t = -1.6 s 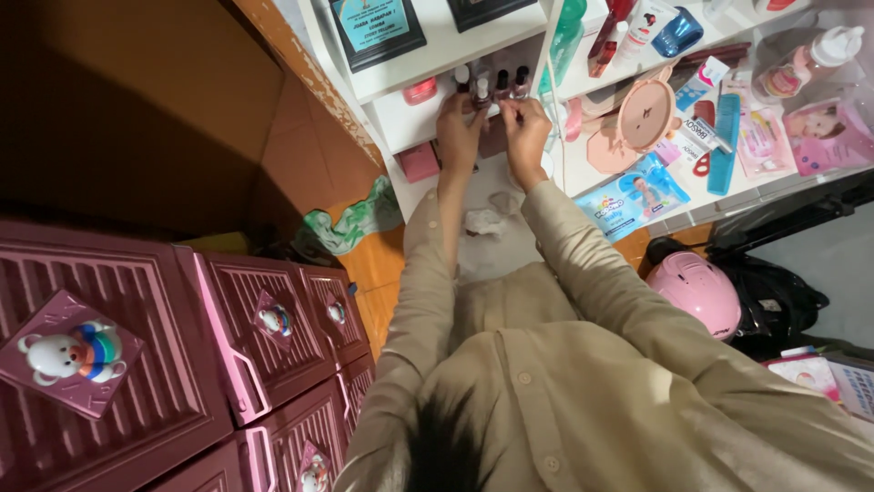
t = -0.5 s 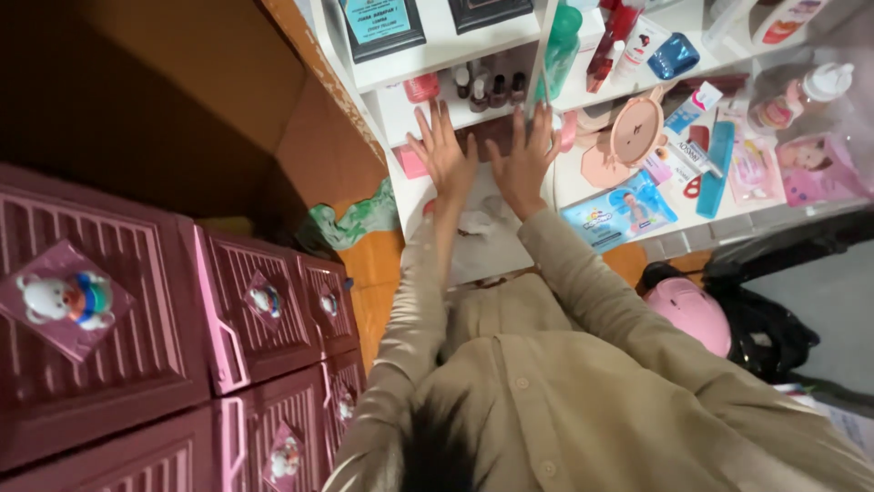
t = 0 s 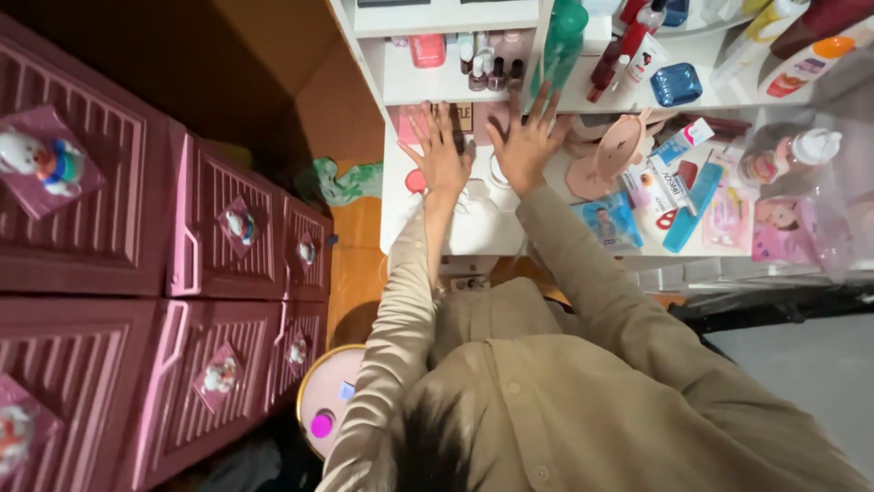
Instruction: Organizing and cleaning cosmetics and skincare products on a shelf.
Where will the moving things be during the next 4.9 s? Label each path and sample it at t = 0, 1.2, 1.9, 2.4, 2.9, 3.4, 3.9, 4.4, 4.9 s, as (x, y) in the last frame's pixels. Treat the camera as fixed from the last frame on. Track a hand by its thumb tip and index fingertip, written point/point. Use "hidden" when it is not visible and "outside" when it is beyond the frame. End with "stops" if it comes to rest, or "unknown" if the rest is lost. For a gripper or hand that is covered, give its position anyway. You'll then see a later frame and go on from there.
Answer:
small jar with dark blue lid: hidden (369, 456) (369, 456) (369, 456) (361, 474) outside outside (426, 386) (517, 242)
white nail polish with black cap: hidden (350, 460) (350, 460) (350, 460) (349, 454) (348, 447) (300, 487) (416, 367) (537, 218)
slim nail polish with black cap: hidden (346, 452) (346, 452) (346, 452) (347, 445) (349, 437) (319, 468) hidden hidden
left hand: (470, 158)/(439, 102) (466, 206)/(420, 167) (363, 488)/outside outside (377, 471)/(369, 478) outside outside (427, 386)/(414, 371) (542, 232)/(529, 222)
right hand: (486, 122)/(514, 83) (462, 205)/(474, 158) (356, 475)/(339, 473) (368, 482)/(355, 477) (350, 467)/(340, 468) (325, 443)/(329, 453) outside/(284, 474) (432, 374)/(412, 340) (609, 229)/(599, 215)

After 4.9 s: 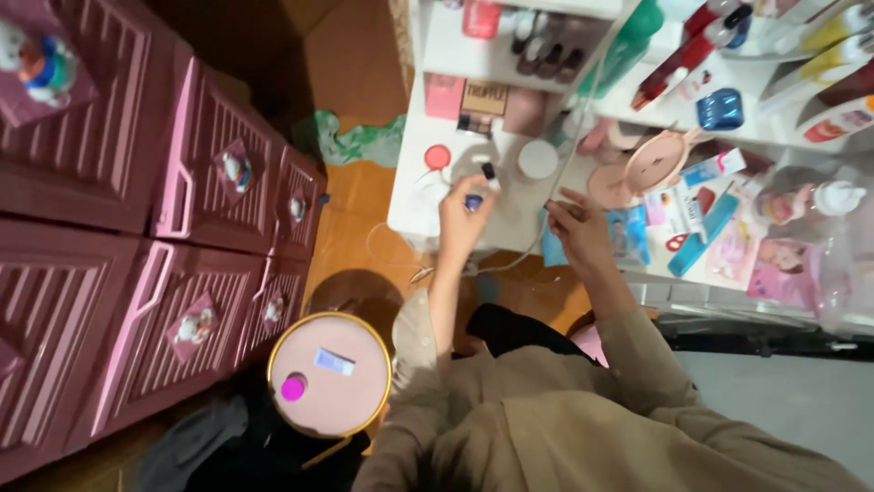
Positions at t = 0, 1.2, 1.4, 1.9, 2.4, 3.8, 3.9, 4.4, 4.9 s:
small jar with dark blue lid: (472, 202) (468, 37) (467, 48) (466, 39) (464, 28) outside outside (469, 4) (472, 24)
white nail polish with black cap: (489, 175) (487, 33) (492, 38) stops
slim nail polish with black cap: hidden (515, 45) (506, 30) (485, 10) (480, 5) (501, 4) (501, 4) (493, 9) (487, 14)
left hand: (492, 190)/(483, 180) (482, 32)/(477, 12) (481, 40)/(479, 22) (484, 26)/(479, 15) (483, 18)/(476, 6) outside outside (487, 1)/outside (489, 24)/(480, 7)
right hand: (557, 203)/(551, 190) (506, 54)/(522, 36) (501, 41)/(518, 16) (505, 47)/(516, 25) (509, 56)/(520, 43) (507, 11)/outside (506, 10)/outside (500, 2)/outside (506, 13)/outside

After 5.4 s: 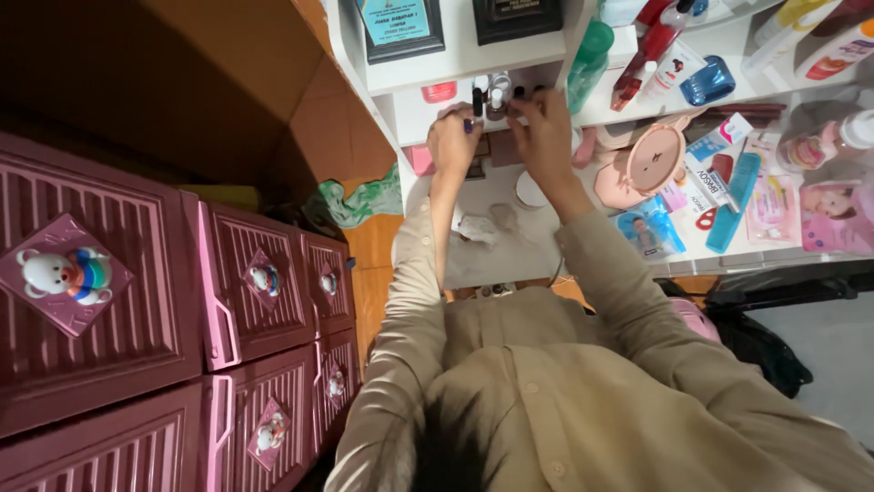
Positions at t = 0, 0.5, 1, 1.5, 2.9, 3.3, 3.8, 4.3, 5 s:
small jar with dark blue lid: (468, 126) (465, 131) (465, 132) (459, 190) (395, 186) (461, 179) stops
lavender sunscreen tube: hidden hidden hidden (372, 454) (372, 454) (372, 454) (372, 454) (372, 454) (365, 433)
left hand: (480, 122)/(473, 110) (478, 130)/(470, 117) (479, 127)/(470, 119) (468, 189)/(452, 175) (409, 261)/(389, 249) (364, 334)/(340, 332) outside outside outside
right hand: (511, 123)/(514, 101) (507, 141)/(505, 129) (504, 141)/(500, 121) (488, 204)/(484, 183) (402, 193)/(397, 172) (380, 264)/(386, 239) outside/(346, 489) outside/(359, 490) (345, 475)/(339, 475)

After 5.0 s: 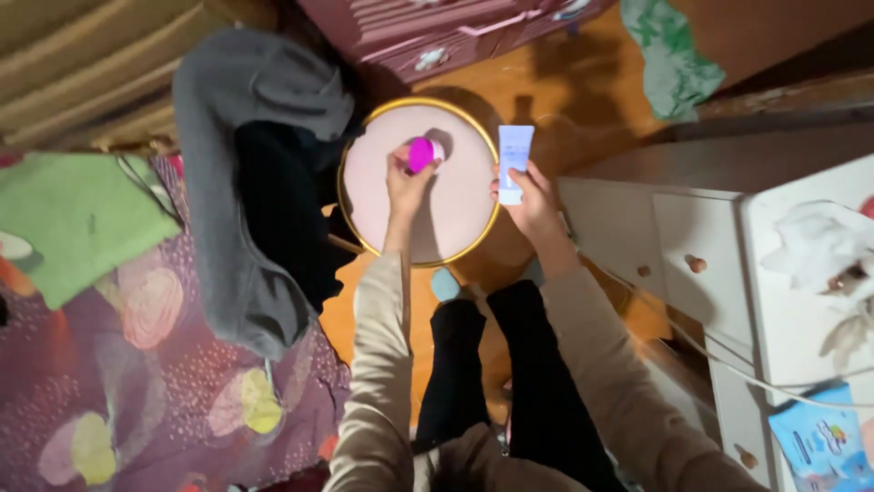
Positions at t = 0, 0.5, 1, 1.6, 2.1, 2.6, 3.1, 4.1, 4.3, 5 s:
lavender sunscreen tube: (513, 163) (753, 303) outside outside outside outside outside outside outside outside
cream jar with magenta lid: (422, 153) (770, 306) outside outside outside outside outside outside outside outside
left hand: (436, 162)/(409, 144) (836, 415)/outside outside outside outside outside outside outside outside outside
right hand: (512, 171)/(504, 158) (846, 375)/(818, 338) outside outside outside outside outside outside outside outside

